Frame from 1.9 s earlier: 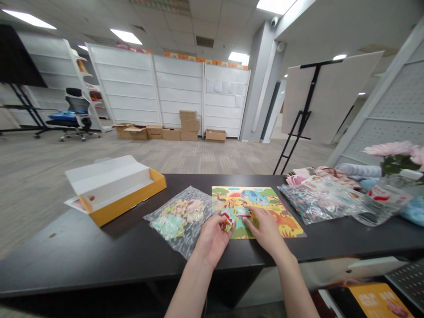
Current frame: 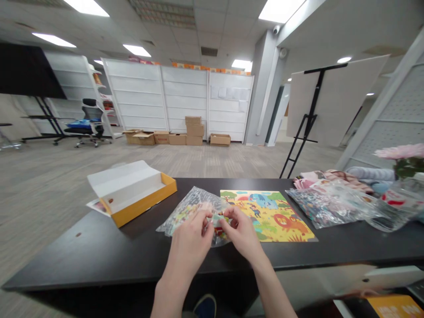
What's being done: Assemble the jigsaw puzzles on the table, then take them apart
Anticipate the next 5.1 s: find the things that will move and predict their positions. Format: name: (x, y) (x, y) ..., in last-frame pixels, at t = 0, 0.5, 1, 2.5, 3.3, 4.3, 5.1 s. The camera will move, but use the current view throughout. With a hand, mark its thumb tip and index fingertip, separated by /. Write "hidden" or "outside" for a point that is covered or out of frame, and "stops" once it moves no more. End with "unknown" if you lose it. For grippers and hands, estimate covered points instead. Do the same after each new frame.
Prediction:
clear plastic bag of pastel puzzle pieces: (192, 210) (188, 212) (198, 209) (201, 223) (272, 189) (308, 202) (308, 202)
open yellow box with white lid: (137, 197) (137, 197) (137, 197) (137, 197) (137, 197) (137, 197) (157, 198)
jungle animal jigsaw puzzle: (265, 214) (265, 214) (265, 214) (265, 214) (265, 214) (241, 218) (251, 216)
left hand: (208, 223)/(211, 219) (208, 229)/(215, 225) (200, 214)/(199, 208) (234, 248)/(238, 238) (244, 245)/(239, 223) (205, 235)/(208, 227) (149, 217)/(146, 213)
right hand: (220, 220)/(224, 219) (204, 214)/(208, 213) (214, 218)/(207, 213) (236, 217)/(224, 229) (286, 175)/(282, 172) (255, 215)/(255, 206) (236, 246)/(237, 223)

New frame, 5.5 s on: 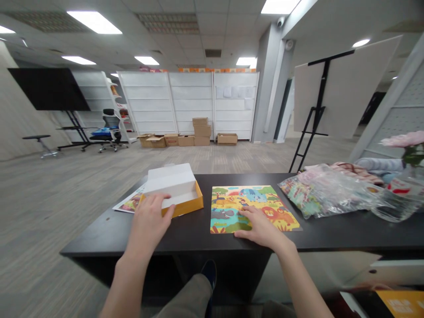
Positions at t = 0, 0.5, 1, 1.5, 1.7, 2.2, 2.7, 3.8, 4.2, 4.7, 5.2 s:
handful of jungle puzzle pieces: hidden hidden hidden hidden (220, 224) (220, 224) (219, 222) (229, 220) (230, 220) (230, 220) (226, 216)
left hand: (174, 205)/(173, 200) (222, 232)/(221, 220) (222, 225)/(222, 219) (222, 232)/(223, 219) (222, 235)/(223, 216) (221, 234)/(222, 217) (220, 230)/(221, 216) (238, 232)/(233, 211) (236, 229)/(233, 212) (239, 229)/(235, 211) (233, 222)/(228, 204)
right hand: (234, 234)/(237, 213) (237, 232)/(238, 217) (234, 229)/(234, 219) (234, 232)/(234, 216) (234, 233)/(233, 215) (235, 232)/(235, 217) (235, 226)/(235, 220) (239, 225)/(241, 225) (239, 226)/(240, 225) (240, 227)/(242, 225) (249, 228)/(250, 220)

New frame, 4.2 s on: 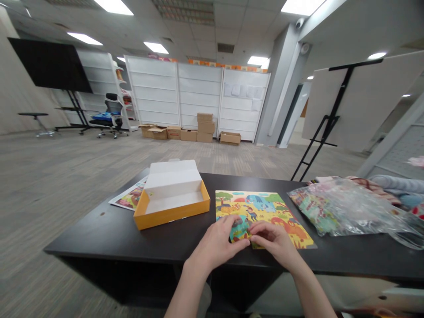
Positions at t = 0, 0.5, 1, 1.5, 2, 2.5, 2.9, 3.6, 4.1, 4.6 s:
handful of jungle puzzle pieces: (240, 230) (241, 231) (236, 225) (237, 235) (242, 235) (252, 241) (262, 232) (263, 233) (264, 231) (260, 226)
left hand: (248, 242)/(243, 221) (251, 242)/(245, 221) (243, 233)/(238, 211) (241, 245)/(242, 225) (247, 251)/(247, 216) (255, 252)/(262, 231) (270, 227)/(267, 220) (263, 224)/(259, 218) (261, 219)/(260, 219) (261, 223)/(254, 217)
right hand: (251, 239)/(251, 237) (253, 241)/(254, 238) (260, 241)/(260, 231) (255, 247)/(256, 230) (265, 230)/(267, 223) (257, 235)/(260, 230) (271, 230)/(271, 223) (296, 237)/(302, 232) (300, 226)/(298, 222) (288, 232)/(288, 233)

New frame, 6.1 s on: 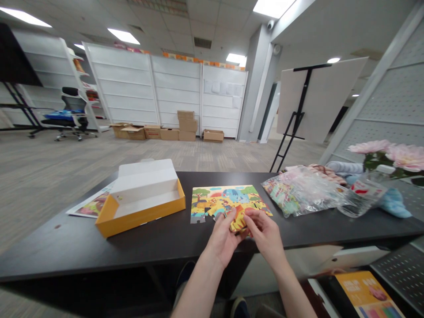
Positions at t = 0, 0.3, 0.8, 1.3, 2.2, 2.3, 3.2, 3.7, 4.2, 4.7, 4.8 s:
handful of jungle puzzle pieces: (238, 221) (224, 216) (225, 216) (235, 217) (232, 221) (232, 220) (221, 215) (225, 217) (225, 217) (228, 219) (230, 220)
left hand: (236, 209)/(234, 209) (224, 212)/(220, 208) (224, 211)/(219, 208) (228, 206)/(228, 207) (227, 208)/(228, 209) (228, 207)/(228, 209) (221, 210)/(219, 206) (227, 211)/(223, 207) (227, 211)/(222, 207) (229, 208)/(226, 207) (231, 206)/(230, 206)
right hand: (246, 216)/(247, 217) (248, 225)/(252, 224) (246, 227)/(253, 224) (249, 214)/(252, 216) (266, 209)/(268, 208) (263, 209)/(264, 208) (249, 212)/(253, 209) (248, 211)/(254, 205) (256, 206)/(257, 204) (258, 205)/(258, 203) (249, 209)/(249, 207)

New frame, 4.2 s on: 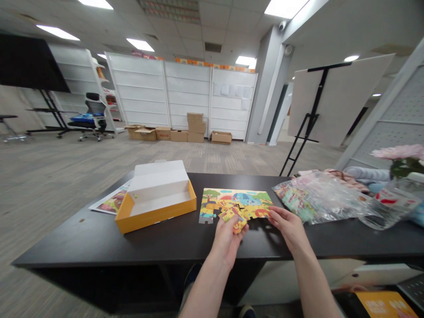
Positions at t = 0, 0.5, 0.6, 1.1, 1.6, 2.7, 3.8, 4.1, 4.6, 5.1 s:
handful of jungle puzzle pieces: (237, 221) (239, 222) (241, 224) (226, 219) (226, 220) (222, 212) (206, 209) (210, 211) (216, 212) (208, 211)
left hand: (238, 214)/(234, 210) (241, 212)/(237, 210) (243, 210)/(241, 210) (226, 210)/(222, 206) (226, 211)/(221, 206) (219, 208)/(219, 203) (203, 202)/(205, 199) (207, 203)/(208, 200) (212, 200)/(216, 198) (208, 205)/(206, 202)
right hand: (269, 211)/(269, 209) (271, 210)/(271, 208) (262, 214)/(261, 212) (253, 217)/(256, 215) (248, 222)/(250, 213) (237, 218)/(233, 213) (249, 227)/(246, 221) (245, 228)/(247, 224) (233, 213)/(235, 208) (222, 231)/(227, 223)

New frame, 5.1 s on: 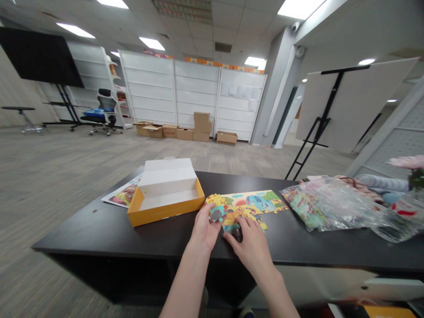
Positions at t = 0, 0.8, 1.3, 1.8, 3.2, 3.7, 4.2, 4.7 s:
handful of jungle puzzle pieces: (215, 210) (225, 213) (239, 217) (223, 212) (218, 208) (212, 202) (221, 208) (223, 212)
left hand: (216, 204)/(214, 201) (221, 202)/(225, 201) (237, 210)/(236, 204) (219, 204)/(220, 202) (215, 202)/(215, 197) (206, 197)/(209, 191) (219, 201)/(217, 196) (221, 199)/(221, 202)
right hand: (229, 231)/(234, 223) (249, 214)/(250, 207) (256, 213)/(252, 211) (259, 227)/(265, 223) (234, 207)/(234, 207) (228, 220)/(232, 218) (246, 206)/(243, 213) (236, 211)/(231, 209)

